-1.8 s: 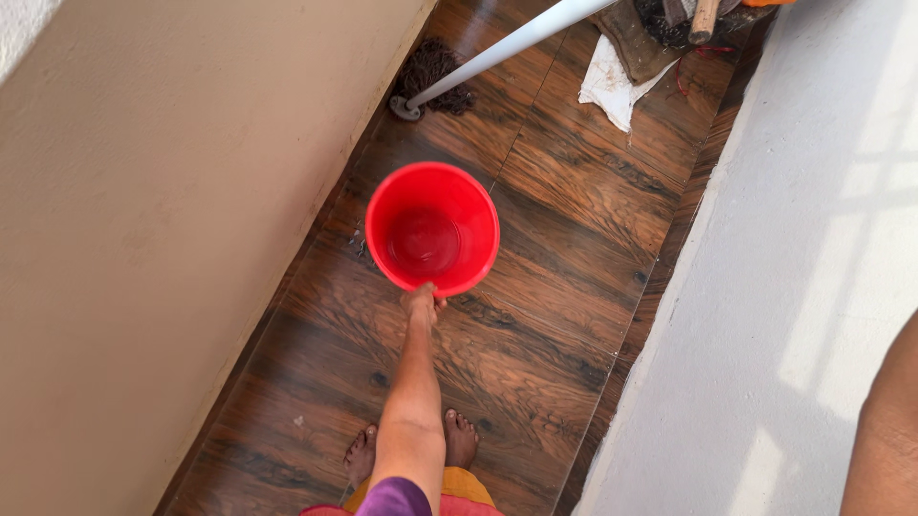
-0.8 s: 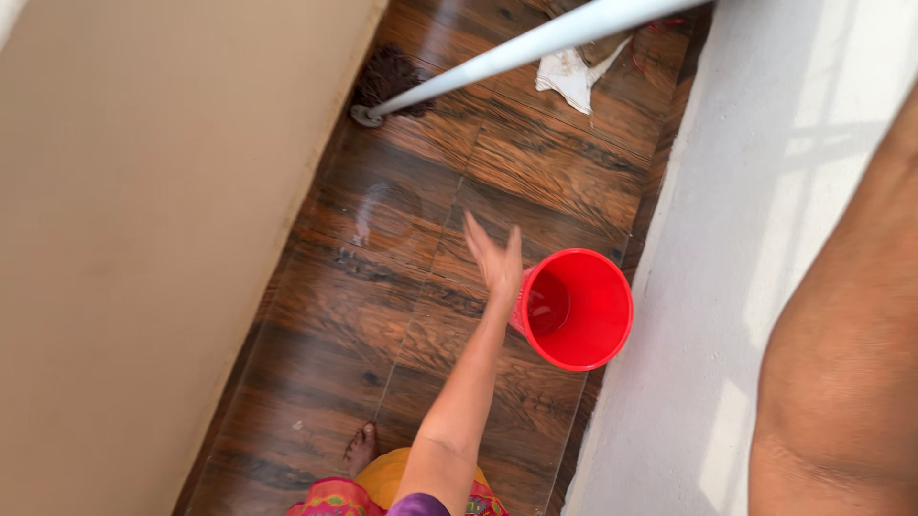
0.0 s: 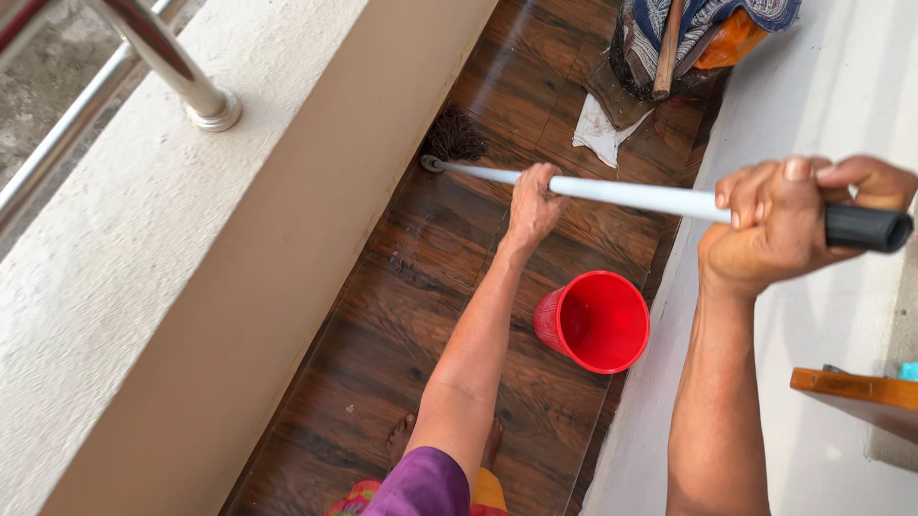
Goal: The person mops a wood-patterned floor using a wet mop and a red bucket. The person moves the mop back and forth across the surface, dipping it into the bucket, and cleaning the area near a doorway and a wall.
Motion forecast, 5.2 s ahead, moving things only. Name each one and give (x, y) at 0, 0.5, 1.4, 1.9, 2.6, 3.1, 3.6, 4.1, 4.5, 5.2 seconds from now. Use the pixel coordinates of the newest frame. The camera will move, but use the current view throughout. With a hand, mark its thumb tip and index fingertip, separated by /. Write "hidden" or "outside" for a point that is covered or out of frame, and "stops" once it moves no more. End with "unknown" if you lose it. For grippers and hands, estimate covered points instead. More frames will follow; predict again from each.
string mop with pale blue handle: (574, 186) (560, 324) (465, 381) (432, 464) (441, 467) (476, 380) (525, 461) (530, 409) (529, 497) (430, 451)
left hand: (565, 191)/(559, 176) (555, 300)/(544, 289) (533, 362)/(515, 371) (515, 452)/(496, 461) (523, 458)/(504, 467) (525, 396)/(514, 399) (571, 505)/(565, 495) (561, 454)/(563, 443) outside (520, 459)/(513, 452)
right hand: (808, 158)/(836, 178) (819, 419)/(849, 443) outside outside outside outside outside outside outside outside

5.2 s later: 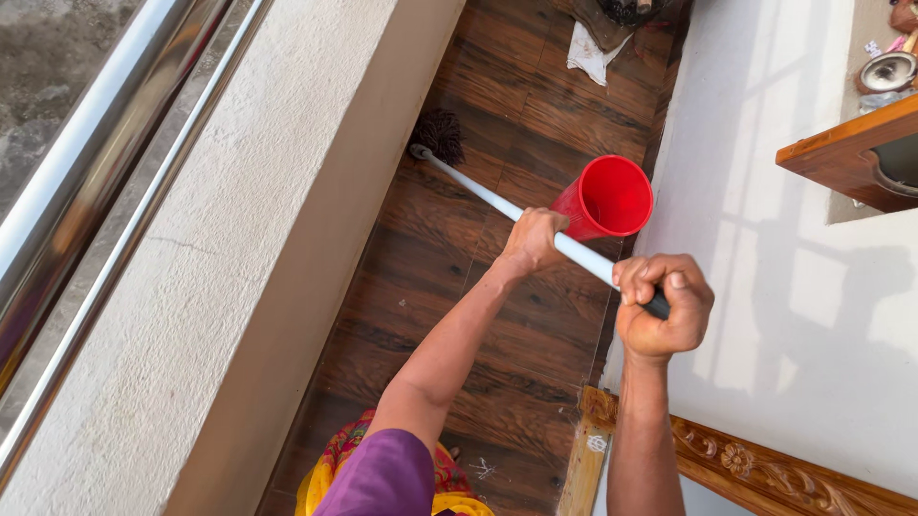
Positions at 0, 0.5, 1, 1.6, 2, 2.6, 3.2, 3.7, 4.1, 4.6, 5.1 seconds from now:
string mop with pale blue handle: (514, 214) (471, 308) (431, 243) (515, 318) (577, 433) (615, 512) (625, 413) (613, 444) (611, 475) (626, 380) (595, 416)
left hand: (569, 247)/(563, 243) (529, 325)/(519, 327) (464, 269)/(450, 273) (569, 351)/(550, 352) (604, 473)/(587, 471) outside (625, 475)/(631, 478) (621, 512)/(620, 511) outside (625, 435)/(635, 435) (598, 474)/(601, 473)
right hand: (689, 279)/(655, 283) (594, 463)/(569, 462) (433, 362)/(427, 364) (609, 469)/(584, 463) outside outside outside outside outside outside outside

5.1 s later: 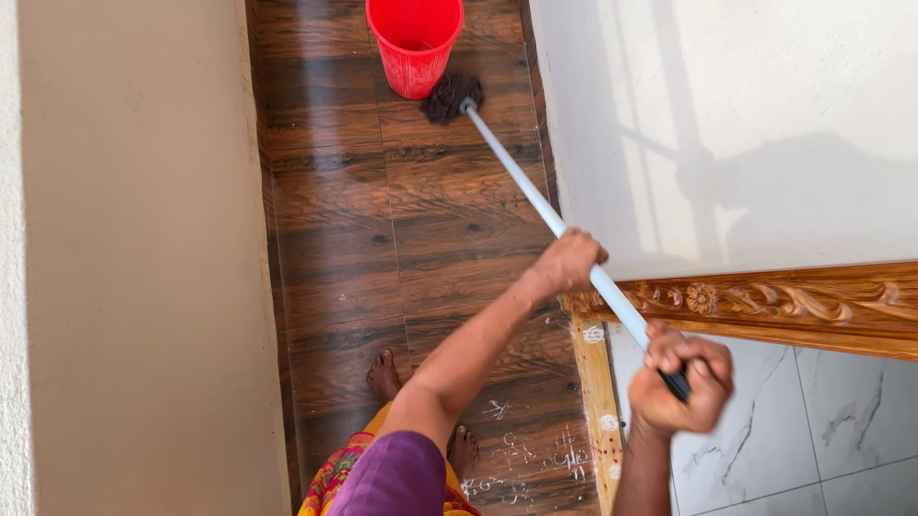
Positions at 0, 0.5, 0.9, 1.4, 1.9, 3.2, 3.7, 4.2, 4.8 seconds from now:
string mop with pale blue handle: (555, 225) (536, 250) (541, 297) (524, 260) (547, 267) (538, 235) (524, 134) (584, 360) (592, 359)
left hand: (589, 280)/(591, 278) (575, 297)/(570, 291) (587, 343)/(581, 334) (578, 296)/(566, 292) (574, 325)/(567, 316) (567, 338)/(559, 322) (537, 204)/(542, 174) (652, 441)/(612, 426) (647, 421)/(635, 402)
right hand: (702, 369)/(684, 358) (667, 398)/(645, 387) (727, 475)/(695, 457) (707, 402)/(661, 394) (634, 440)/(601, 424) (566, 371)/(545, 355) (530, 196)/(522, 204) outside outside/(676, 511)

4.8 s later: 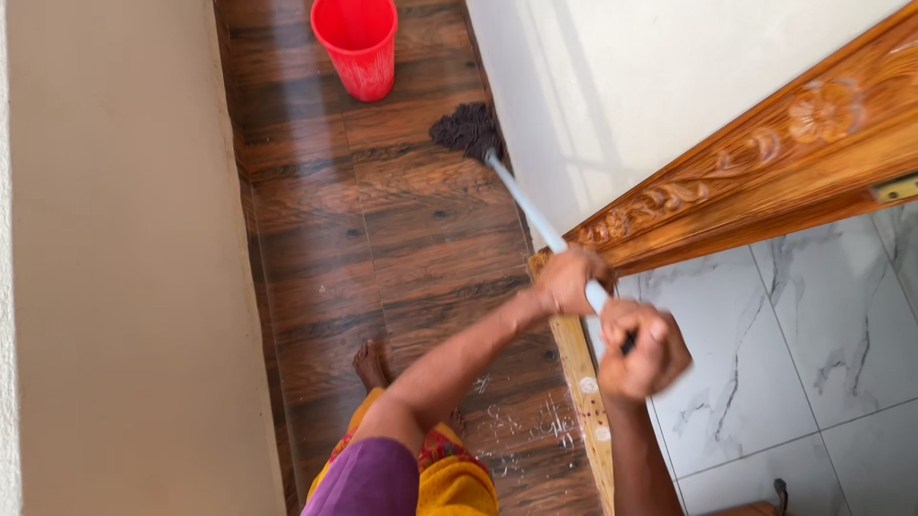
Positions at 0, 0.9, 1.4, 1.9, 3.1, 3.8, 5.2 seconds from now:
string mop with pale blue handle: (552, 239) (561, 234) (596, 248) (504, 184) (339, 156) (392, 231) (457, 265)
left hand: (617, 307)/(605, 293) (605, 283)/(600, 274) (644, 276)/(654, 276) (569, 202)/(566, 201) (403, 160)/(398, 166) (455, 225)/(448, 239) (520, 280)/(511, 283)
right hand: (665, 329)/(627, 332) (700, 341)/(661, 347) (874, 326)/(820, 331) (730, 192)/(690, 203) (435, 193)/(433, 202) (524, 298)/(519, 304) (612, 358)/(599, 366)

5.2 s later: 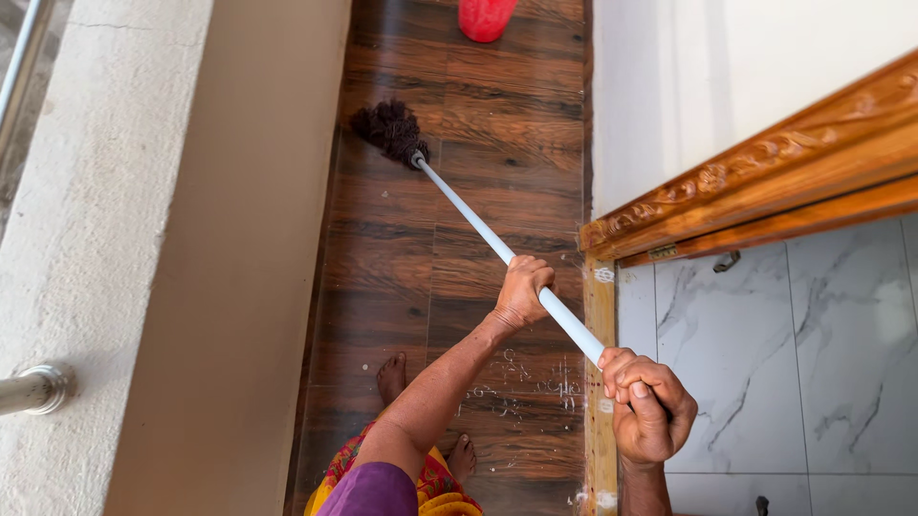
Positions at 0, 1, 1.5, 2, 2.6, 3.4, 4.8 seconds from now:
string mop with pale blue handle: (506, 255) (576, 343) (603, 399) (597, 341) (596, 414) (604, 410) (555, 367)
left hand: (555, 290)/(546, 290) (587, 400)/(590, 378) (634, 477)/(615, 466) (609, 407)/(603, 391) (647, 514)/(625, 493) (647, 479)/(632, 463) (590, 406)/(603, 401)
right hand: (639, 386)/(623, 390) (613, 503)/(603, 489) outside outside/(617, 497) outside outside outside

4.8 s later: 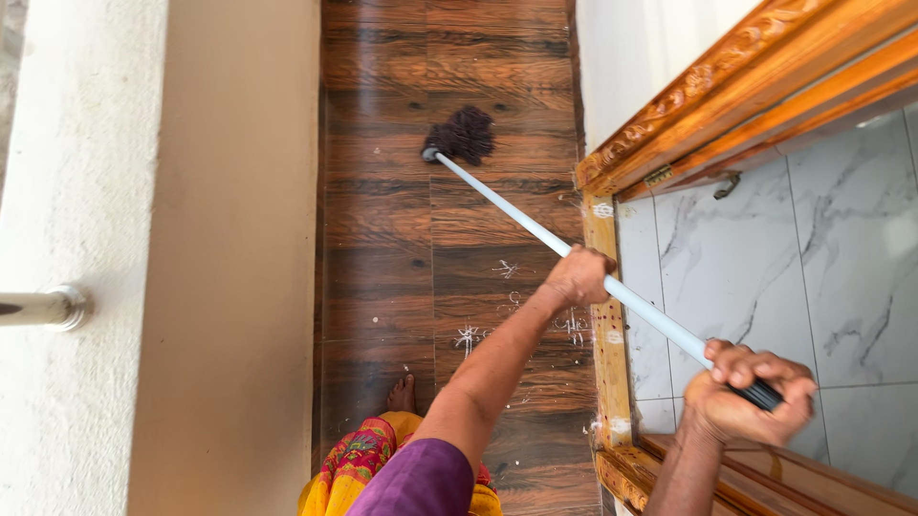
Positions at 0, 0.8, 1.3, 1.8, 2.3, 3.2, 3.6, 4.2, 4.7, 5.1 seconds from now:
string mop with pale blue handle: (561, 248) (508, 241) (609, 230) (607, 232) (473, 155) (395, 74) (418, 113) (454, 144) (440, 109) (459, 207)
left hand: (598, 287)/(610, 282) (569, 275)/(558, 271) (640, 287)/(645, 282) (643, 275)/(651, 274) (530, 188)/(529, 176) (457, 100)/(450, 104) (480, 147)/(466, 150) (564, 184)/(542, 176) (533, 142)/(519, 141) (555, 213)/(536, 228)
right hand: (814, 388)/(756, 382) (732, 357)/(691, 372) (837, 397)/(781, 400) (870, 379)/(821, 379) (665, 204)/(641, 212) (490, 125)/(487, 137) (510, 191)/(509, 201) (572, 192)/(556, 204) (526, 147)/(520, 155) (534, 266)/(545, 264)

